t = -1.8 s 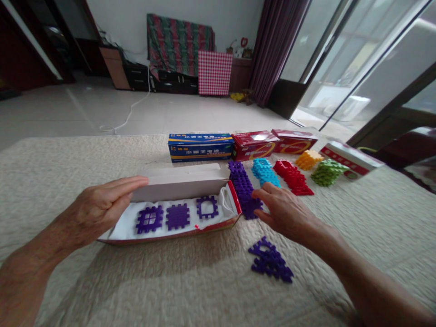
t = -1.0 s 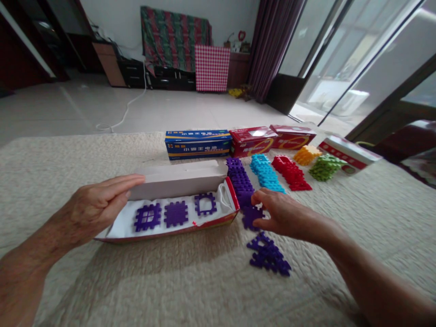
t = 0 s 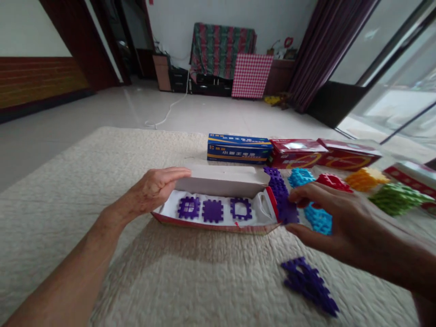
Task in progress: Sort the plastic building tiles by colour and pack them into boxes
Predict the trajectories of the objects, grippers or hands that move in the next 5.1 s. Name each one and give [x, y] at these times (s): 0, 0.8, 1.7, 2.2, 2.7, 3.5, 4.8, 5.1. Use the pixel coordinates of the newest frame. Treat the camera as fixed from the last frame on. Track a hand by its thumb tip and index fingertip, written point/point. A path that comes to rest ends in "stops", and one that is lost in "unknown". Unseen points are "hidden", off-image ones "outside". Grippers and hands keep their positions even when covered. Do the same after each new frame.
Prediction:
solid purple square tile: [250, 226] [190, 205] stops
solid purple square tile: [286, 213] [286, 213] [286, 213] [287, 216] [289, 232] [294, 200] [214, 211] [214, 211]

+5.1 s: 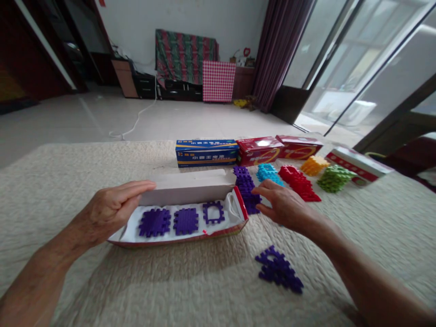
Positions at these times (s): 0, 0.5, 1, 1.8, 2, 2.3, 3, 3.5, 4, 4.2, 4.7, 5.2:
purple four-pane window tile: [253, 206] [254, 207] [257, 224] [258, 189] [219, 202] [214, 209] [213, 214] stops
solid purple square tile: hidden hidden hidden hidden hidden hidden [251, 202] [251, 202] [255, 212] [256, 218] [256, 219] [263, 201]
right hand: [259, 202]/[253, 197] [261, 203]/[258, 201] [265, 221]/[261, 218] [259, 204]/[258, 191] [226, 212]/[223, 200] [221, 218]/[216, 205] [262, 194]/[259, 193] [258, 203]/[252, 194] [260, 205]/[257, 206] [263, 215]/[259, 210] [264, 227]/[254, 216] [266, 210]/[263, 198]

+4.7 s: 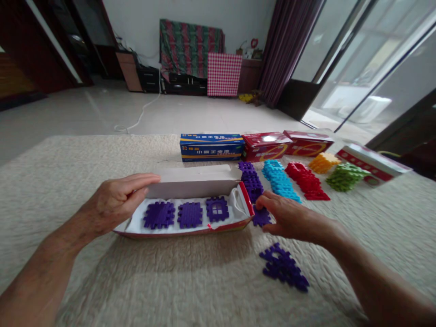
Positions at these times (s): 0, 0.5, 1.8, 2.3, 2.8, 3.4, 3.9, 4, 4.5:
solid purple square tile: [261, 215] [269, 198] [159, 214] stops
purple open-frame tile: hidden hidden hidden [256, 195] [257, 196] [261, 212] [268, 196] [261, 184] [189, 212]
left hand: [147, 190]/[159, 181] [143, 187]/[160, 181] [138, 182]/[157, 177] [143, 185]/[155, 180] [144, 185]/[155, 180] [144, 186]/[154, 180] [142, 183]/[156, 179] stops
right hand: [270, 224]/[260, 213] [272, 206]/[270, 195] [176, 202]/[180, 198] [264, 198]/[258, 186] [262, 196]/[258, 189] [265, 215]/[260, 206] [267, 204]/[266, 193] [258, 197]/[259, 185] [196, 217]/[192, 207]

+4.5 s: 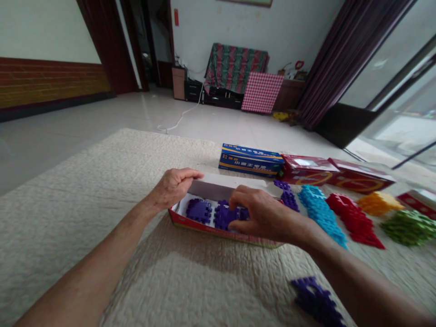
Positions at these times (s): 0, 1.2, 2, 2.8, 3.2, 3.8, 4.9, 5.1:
purple four-pane window tile: hidden [287, 214] [293, 232] [287, 195] [254, 216] [252, 220] stops
purple four-pane window tile: hidden hidden hidden hidden hidden [293, 209] [292, 215] [294, 228]
right hand: [236, 222]/[233, 211] [297, 210]/[290, 203] [301, 226]/[300, 226] [289, 213]/[292, 201] [265, 227]/[264, 213] [304, 201]/[302, 203] [301, 210]/[295, 209] [300, 220]/[298, 221]

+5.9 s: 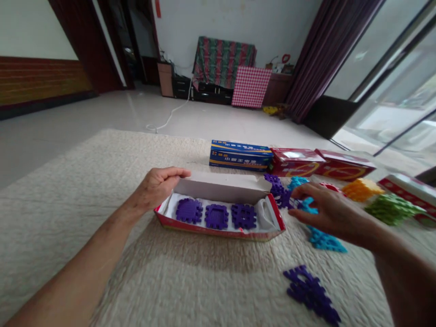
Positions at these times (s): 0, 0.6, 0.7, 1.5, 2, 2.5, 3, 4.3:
purple four-pane window tile: [292, 200] [194, 206] [188, 208] [187, 212] stops
purple open-frame tile: hidden hidden hidden [280, 199] [277, 200] [279, 206] [282, 219] [217, 217]
right hand: [289, 209]/[290, 200] [195, 213]/[193, 203] [192, 213]/[190, 202] [295, 195]/[291, 192] [283, 201]/[277, 191] [289, 202]/[284, 196] [286, 226]/[275, 214] [245, 202]/[245, 199]

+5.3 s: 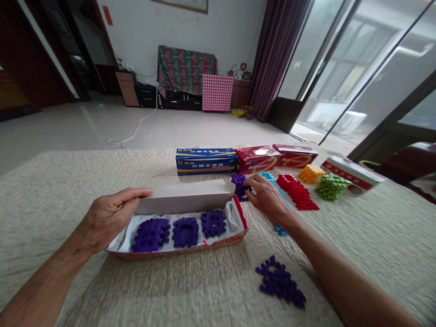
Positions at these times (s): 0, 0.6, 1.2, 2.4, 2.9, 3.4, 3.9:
purple open-frame tile: [243, 193] [244, 209] [251, 202] [213, 223] stops
right hand: [248, 190]/[244, 187] [249, 206]/[247, 203] [253, 208]/[250, 199] [250, 180]/[246, 179] [240, 196]/[232, 175] [240, 196]/[228, 175] [239, 196]/[229, 179]

